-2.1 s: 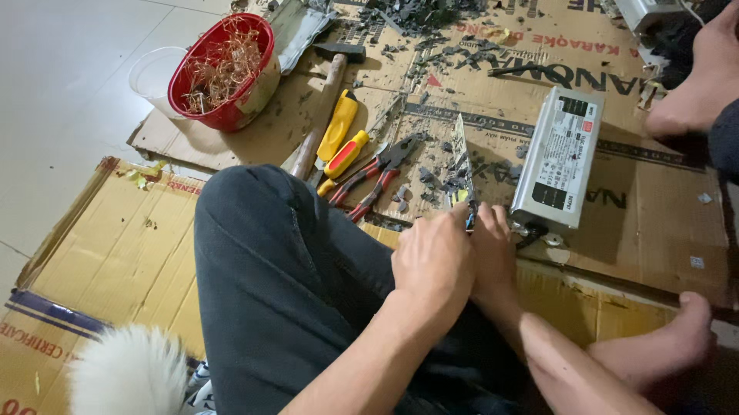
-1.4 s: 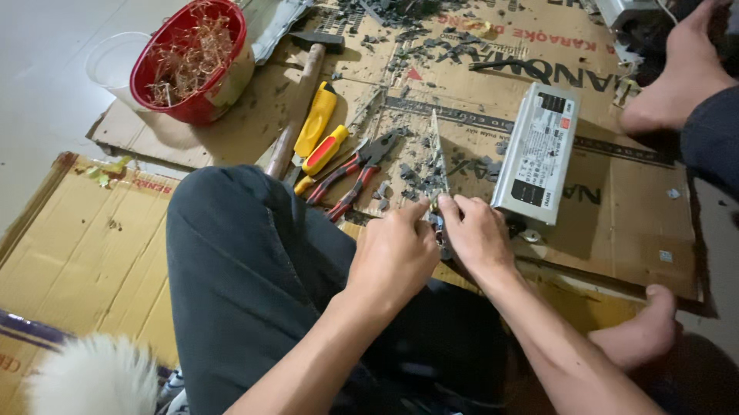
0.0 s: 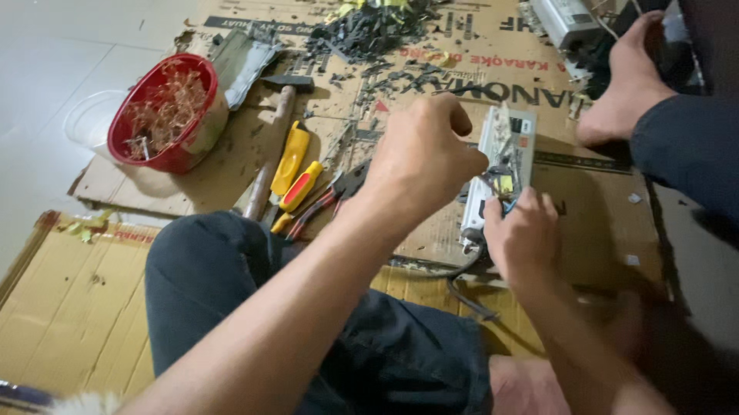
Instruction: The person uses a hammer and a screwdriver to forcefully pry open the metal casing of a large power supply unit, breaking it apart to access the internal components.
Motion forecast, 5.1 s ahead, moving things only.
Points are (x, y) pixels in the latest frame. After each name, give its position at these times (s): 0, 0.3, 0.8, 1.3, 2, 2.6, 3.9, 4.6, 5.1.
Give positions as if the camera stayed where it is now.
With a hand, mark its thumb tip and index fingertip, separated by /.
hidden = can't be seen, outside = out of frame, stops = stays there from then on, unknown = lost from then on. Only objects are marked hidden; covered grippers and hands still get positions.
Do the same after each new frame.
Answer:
hammer with wooden handle: (275, 138) (275, 138) (275, 138) (275, 138) (277, 136) (336, 153) (592, 82) (555, 133) (566, 73)
screwdriver with amber handle: (471, 145) (500, 107) hidden hidden (548, 131) (550, 127) (542, 127) (548, 129) (553, 125)
green circuit board with components: (502, 167) (509, 168) (504, 194) (506, 185) (508, 168) (508, 172) hidden (507, 186) hidden
left hand: (484, 158)/(471, 136) (507, 125)/(491, 111) (530, 123)/(526, 94) (544, 130)/(551, 99) (275, 181)/(260, 179) (363, 159)/(355, 162) (587, 157)/(523, 192) (547, 194)/(487, 234) (573, 110)/(522, 167)
right hand: (496, 198)/(519, 200) (491, 194)/(512, 203) (491, 196)/(509, 199) (629, 131)/(646, 24) (518, 153)/(520, 170) (519, 155)/(525, 171) (533, 166)/(533, 186) (517, 161)/(521, 183) (532, 174)/(534, 195)

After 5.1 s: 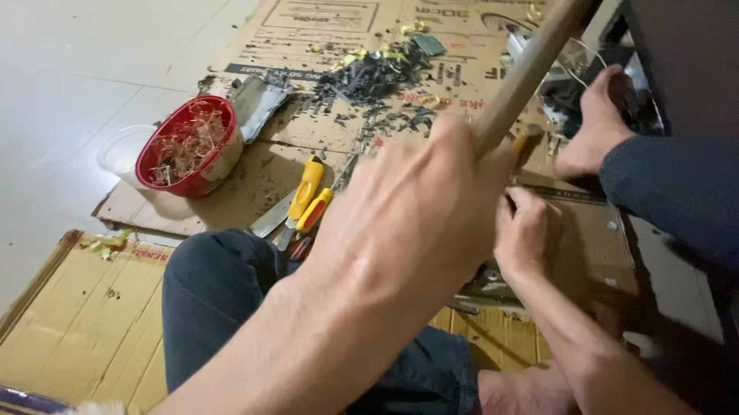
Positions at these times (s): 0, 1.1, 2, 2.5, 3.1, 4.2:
hammer with wooden handle: (502, 115) (438, 109) (390, 216) stops
screwdriver with amber handle: (520, 156) (499, 164) (438, 184) hidden hidden hidden
green circuit board with components: hidden (472, 201) (458, 191) (448, 201) (442, 207) (475, 218)
left hand: (502, 141)/(475, 185) (441, 140)/(422, 167) (444, 176)/(430, 189) (427, 238)/(412, 261) (418, 253)/(409, 267) (464, 184)/(469, 183)
right hand: (505, 198)/(508, 216) (480, 189)/(484, 193) (447, 214)/(470, 213) (450, 245)/(490, 217) (442, 263)/(484, 235) (455, 229)/(481, 218)

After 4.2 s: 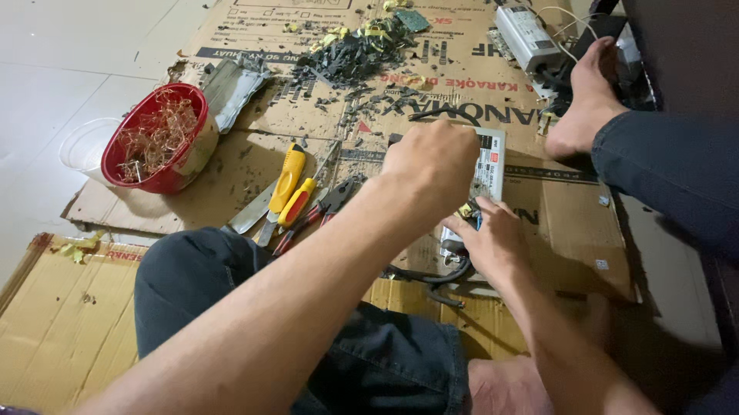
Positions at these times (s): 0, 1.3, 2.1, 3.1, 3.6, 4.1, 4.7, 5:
hammer with wooden handle: (378, 208) (378, 208) (378, 208) (382, 204) (367, 178) (395, 216) (449, 204) (448, 205)
screwdriver with amber handle: hidden hidden hidden (475, 164) (464, 170) (465, 172) (527, 162) (523, 163)
green circuit board with components: (468, 207) (460, 207) hidden (435, 189) (433, 197) (437, 202) (470, 197) (468, 197)
left hand: (455, 173)/(460, 172) (450, 163)/(458, 162) (484, 159)/(482, 165) (396, 240)/(377, 225) (397, 183)/(387, 213) (422, 224)/(416, 229) (463, 220)/(457, 212) (463, 225)/(449, 230)
right hand: (448, 219)/(474, 207) (444, 217)/(470, 200) (459, 227)/(462, 221) (458, 185)/(466, 205) (451, 188)/(459, 218) (454, 187)/(455, 212) (491, 184)/(496, 201) (490, 186)/(497, 196)

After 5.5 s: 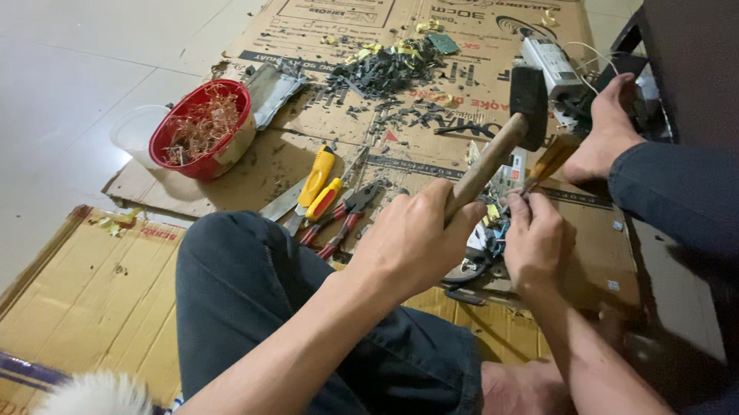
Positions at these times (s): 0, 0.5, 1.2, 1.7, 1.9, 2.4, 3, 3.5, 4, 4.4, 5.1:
hammer with wooden handle: (468, 188) (461, 209) (473, 172) (523, 105) (505, 166) (554, 116) (492, 165) (447, 144) (377, 236) stops
screwdriver with amber handle: (542, 169) (539, 172) (526, 166) (529, 169) (529, 170) (521, 174) (510, 179) (504, 175) (488, 175) (420, 215) (449, 235)
green circuit board with components: (490, 205) (488, 206) (491, 205) (497, 207) (499, 207) (495, 212) (489, 219) (481, 211) (475, 215) (445, 222) (481, 202)
left hand: (474, 207)/(450, 222) (468, 228)/(446, 242) (485, 193)/(447, 214) (535, 125)/(500, 144) (505, 183)/(470, 213) (553, 145)/(517, 167) (494, 186)/(456, 217) (449, 163)/(431, 188) (455, 113)/(439, 147) (424, 202)/(421, 216) (456, 230)/(444, 247)
right hand: (508, 194)/(507, 203) (516, 193)/(516, 198) (507, 193)/(508, 206) (523, 218)/(513, 210) (518, 202)/(516, 219) (510, 216)/(512, 227) (496, 205)/(499, 222) (489, 206)/(495, 220) (477, 217)/(489, 216) (449, 235)/(480, 213) (473, 191)/(474, 228)

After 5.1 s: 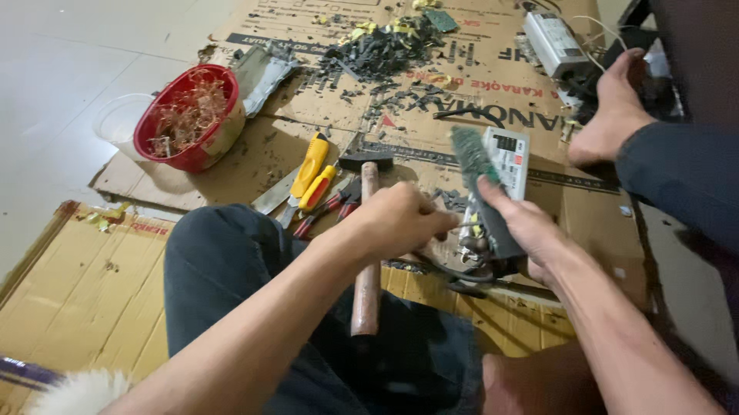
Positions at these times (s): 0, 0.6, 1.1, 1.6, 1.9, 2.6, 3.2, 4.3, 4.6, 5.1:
screwdriver with amber handle: (450, 226) (461, 217) (459, 219) (455, 256) (457, 253) (453, 247) (449, 242) (418, 203) (412, 194) hidden
green circuit board with components: (485, 190) (497, 179) (494, 174) (507, 190) (500, 192) (557, 143) (520, 202) (522, 202) (524, 206) (500, 214)
left hand: (458, 221)/(445, 239) (460, 216)/(449, 228) (465, 210)/(445, 249) (474, 241)/(458, 269) (479, 245)/(470, 265) (527, 233)/(501, 266) (501, 211)/(463, 221) (510, 206)/(495, 217) (428, 199)/(421, 211) (480, 209)/(475, 196)
right hand: (476, 179)/(477, 217) (485, 162)/(489, 206) (483, 164)/(488, 208) (508, 157)/(506, 190) (499, 157)/(491, 198) (587, 128)/(541, 185) (637, 52)/(600, 67) (546, 188)/(533, 199) (539, 174)/(511, 201) (511, 175)/(490, 202)

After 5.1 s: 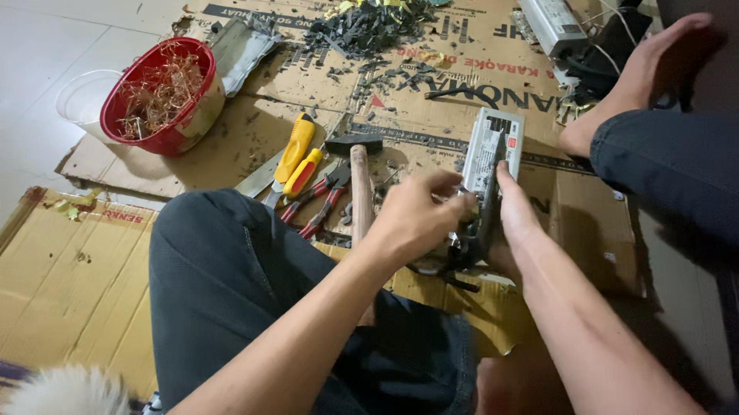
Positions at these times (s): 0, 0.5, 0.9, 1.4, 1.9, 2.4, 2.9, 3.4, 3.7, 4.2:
green circuit board with components: (490, 198) (475, 203) (469, 205) (479, 213) (485, 202) (506, 202) (502, 190) (526, 173) (523, 170) (512, 158)
pliers with red and black handles: (320, 196) (320, 196) (320, 196) (320, 196) (331, 188) (326, 189) (336, 130) (427, 208) (425, 210) (429, 218)
left hand: (468, 195)/(464, 180) (471, 225)/(462, 216) (452, 205)/(454, 209) (436, 189)/(437, 196) (340, 209)/(322, 186) (319, 202)/(308, 186) (326, 143)/(307, 157) (417, 237)/(407, 236) (424, 242)/(411, 242) (424, 240)/(403, 234)
right hand: (501, 157)/(479, 186) (471, 165)/(457, 203) (458, 167)/(464, 197) (487, 169)/(457, 198) (490, 162)/(471, 188) (507, 165)/(487, 185) (491, 167)/(487, 183) (490, 155)/(490, 168) (480, 173)/(500, 178) (484, 174)/(497, 185)

